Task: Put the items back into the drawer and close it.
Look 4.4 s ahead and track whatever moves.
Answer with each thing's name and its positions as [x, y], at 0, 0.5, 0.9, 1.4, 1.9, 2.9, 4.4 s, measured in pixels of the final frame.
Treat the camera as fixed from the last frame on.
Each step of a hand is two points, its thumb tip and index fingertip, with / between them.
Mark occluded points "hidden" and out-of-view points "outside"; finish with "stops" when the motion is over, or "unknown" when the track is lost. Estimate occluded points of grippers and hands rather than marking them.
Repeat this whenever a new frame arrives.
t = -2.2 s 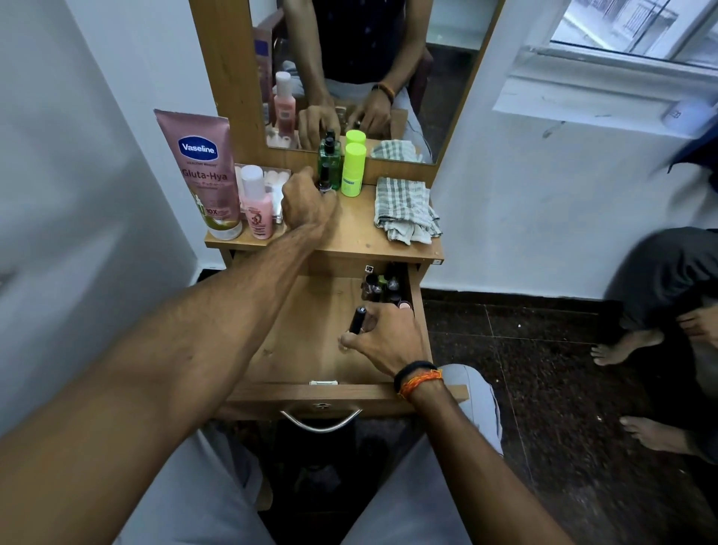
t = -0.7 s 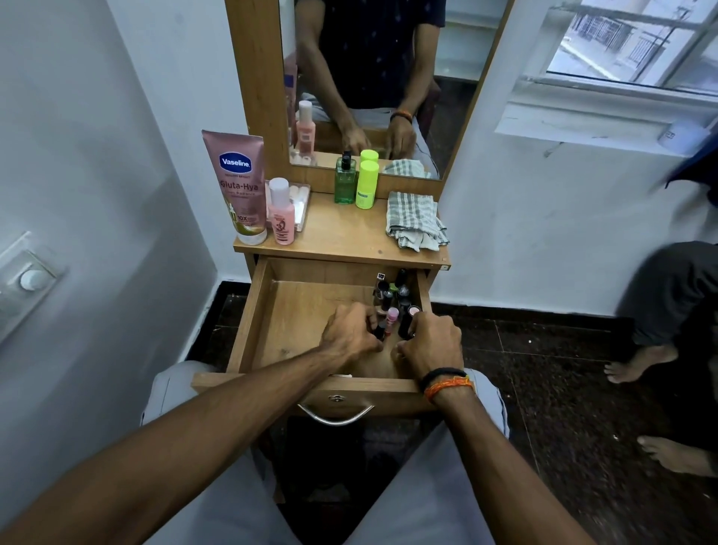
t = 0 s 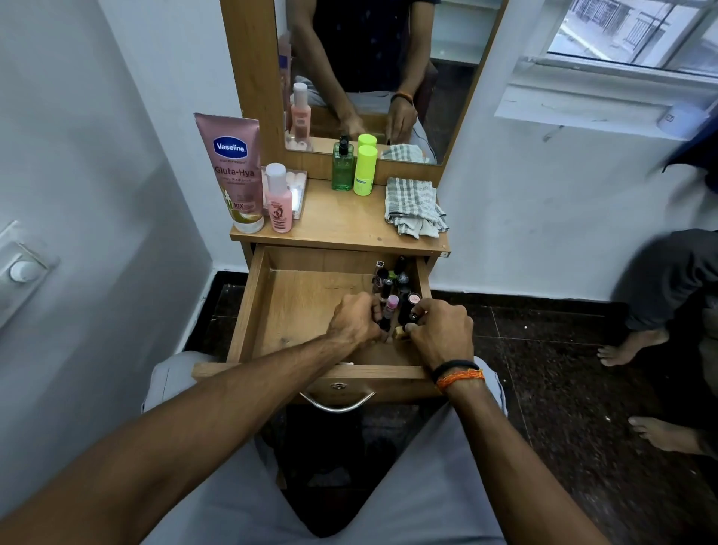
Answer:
green glass bottle with black cap: [342, 169] [342, 169] [342, 169] [342, 169] [342, 169] [344, 166] [353, 313]
lime green cylindrical bottle: [365, 170] [365, 170] [365, 170] [365, 170] [365, 170] [364, 169] [389, 316]
left hand: [390, 340]/[379, 326] [395, 340]/[386, 323] [384, 339]/[380, 324] [361, 270]/[361, 265] [343, 176]/[333, 159] [350, 170]/[339, 159] [354, 318]/[352, 297]
right hand: [410, 317]/[415, 305] [411, 314]/[417, 307] [416, 316]/[425, 309] [397, 269]/[406, 264] [376, 174]/[390, 167] [361, 166]/[372, 147] [391, 316]/[397, 287]

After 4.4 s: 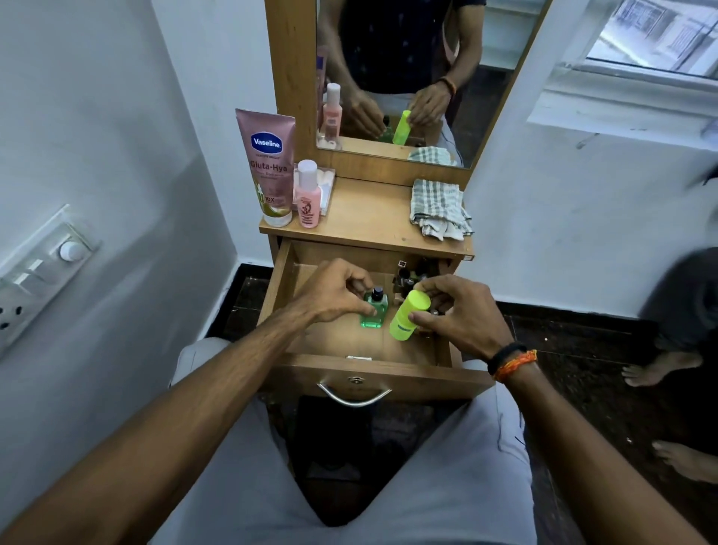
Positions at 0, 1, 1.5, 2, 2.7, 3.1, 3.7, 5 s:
green glass bottle with black cap: [374, 310] [409, 342] [411, 342] [410, 342] [409, 346] [395, 344] stops
lime green cylindrical bottle: [409, 315] [434, 342] [435, 342] [435, 341] [434, 343] [425, 342] stops
small pink bottle with white cap: [309, 197] [309, 197] [309, 197] [309, 197] [309, 197] [309, 197] [307, 197] [365, 280]
left hand: [374, 314]/[373, 294] [407, 348]/[400, 335] [408, 345]/[407, 332] [407, 344]/[406, 329] [405, 335]/[398, 319] [352, 267]/[344, 270] [295, 218]/[289, 223] [355, 292]/[359, 276]
right hand: [411, 315]/[419, 287] [436, 343]/[439, 316] [435, 340]/[438, 314] [436, 340]/[438, 314] [428, 336]/[431, 298] [360, 254]/[368, 237] [301, 205]/[324, 186] [369, 280]/[371, 282]

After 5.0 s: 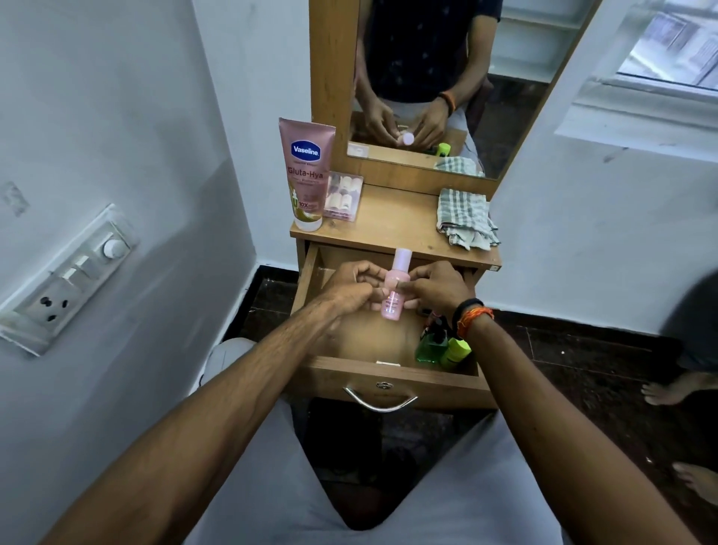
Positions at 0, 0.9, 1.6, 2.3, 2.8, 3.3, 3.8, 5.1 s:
small pink bottle with white cap: [395, 287] [393, 307] [408, 293] [402, 310] stops
pink Vaseline lotion tube: [306, 173] [306, 173] [306, 173] [306, 173] [306, 173] [308, 172] [353, 181] [367, 337]
left hand: [383, 298]/[387, 283] [386, 308]/[388, 304] [390, 304]/[396, 301] [388, 307]/[388, 301] [306, 222]/[309, 220] [317, 210]/[292, 186] [343, 238]/[320, 198] [331, 342]/[343, 317]
right hand: [397, 287]/[399, 289] [399, 295]/[406, 295] [409, 305]/[408, 294] [428, 280]/[432, 264] [352, 226]/[355, 213] [305, 177]/[325, 165] [355, 186]/[363, 184] [406, 317]/[403, 314]

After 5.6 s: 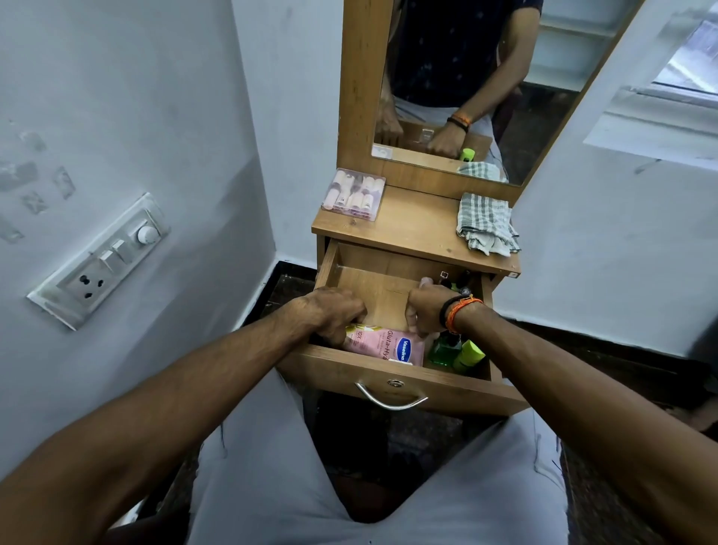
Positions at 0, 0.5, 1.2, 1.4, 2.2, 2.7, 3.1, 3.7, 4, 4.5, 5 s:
clear plastic box of pink items: [353, 194] [353, 194] [353, 194] [353, 194] [353, 197] [359, 221] [373, 267] [373, 287] [371, 291] stops
left hand: [343, 332]/[351, 315] [348, 342]/[355, 313] [350, 265]/[355, 248] [331, 223]/[332, 214] [331, 204]/[327, 202] [329, 236]/[327, 227] [340, 289]/[338, 268] [355, 286]/[356, 284] [355, 291]/[363, 293] [359, 293]/[364, 293] [358, 306]/[365, 284]

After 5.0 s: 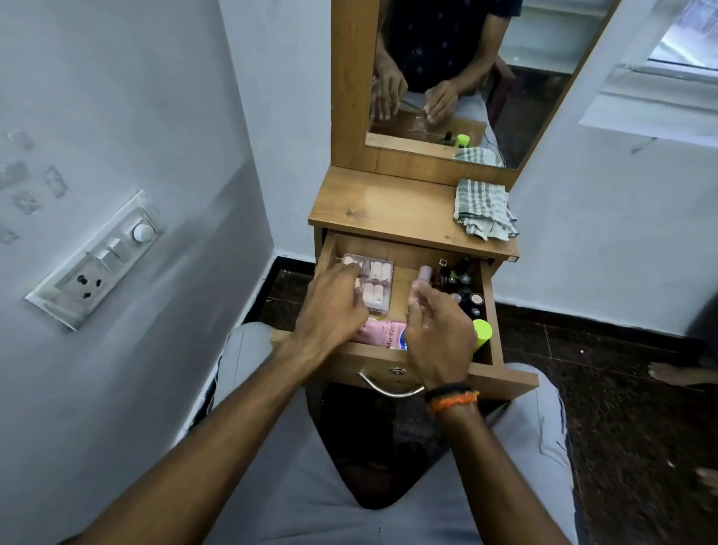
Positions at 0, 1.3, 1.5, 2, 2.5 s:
wooden drawer with metal handle: [401, 314] [402, 279] [401, 271] [401, 260] [402, 253]
left hand: [358, 295]/[364, 273] [383, 283]/[385, 227] [373, 275]/[377, 220] [376, 253]/[384, 213] [377, 243]/[381, 204]
right hand: [414, 301]/[418, 287] [396, 279]/[416, 234] [393, 273]/[415, 228] [396, 257]/[413, 221] [398, 249]/[420, 217]

